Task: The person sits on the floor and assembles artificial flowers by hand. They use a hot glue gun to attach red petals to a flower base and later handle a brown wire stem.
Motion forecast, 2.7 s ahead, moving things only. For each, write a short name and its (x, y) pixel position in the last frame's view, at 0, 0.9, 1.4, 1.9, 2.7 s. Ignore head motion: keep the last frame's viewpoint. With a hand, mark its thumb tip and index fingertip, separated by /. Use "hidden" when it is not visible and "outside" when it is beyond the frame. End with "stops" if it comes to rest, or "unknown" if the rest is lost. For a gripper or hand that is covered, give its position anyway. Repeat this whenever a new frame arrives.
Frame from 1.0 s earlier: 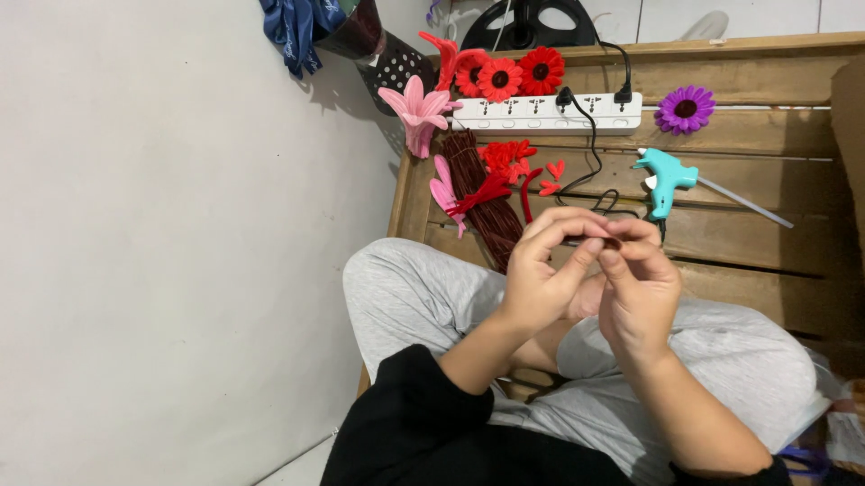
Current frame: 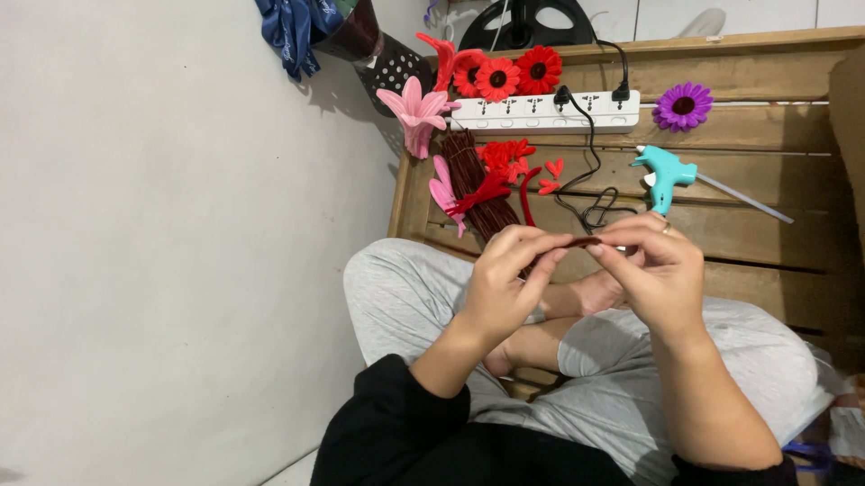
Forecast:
brown pipe cleaner stem: (574, 243) (538, 264) (499, 271) (527, 276) (458, 278)
left hand: (560, 251)/(569, 238) (568, 257)/(570, 248) (548, 267)/(552, 259) (569, 263)/(573, 249) (536, 293)/(535, 286)
right hand: (591, 246)/(598, 242) (580, 264)/(580, 260) (562, 263)/(563, 264) (592, 260)/(595, 259) (547, 290)/(543, 281)

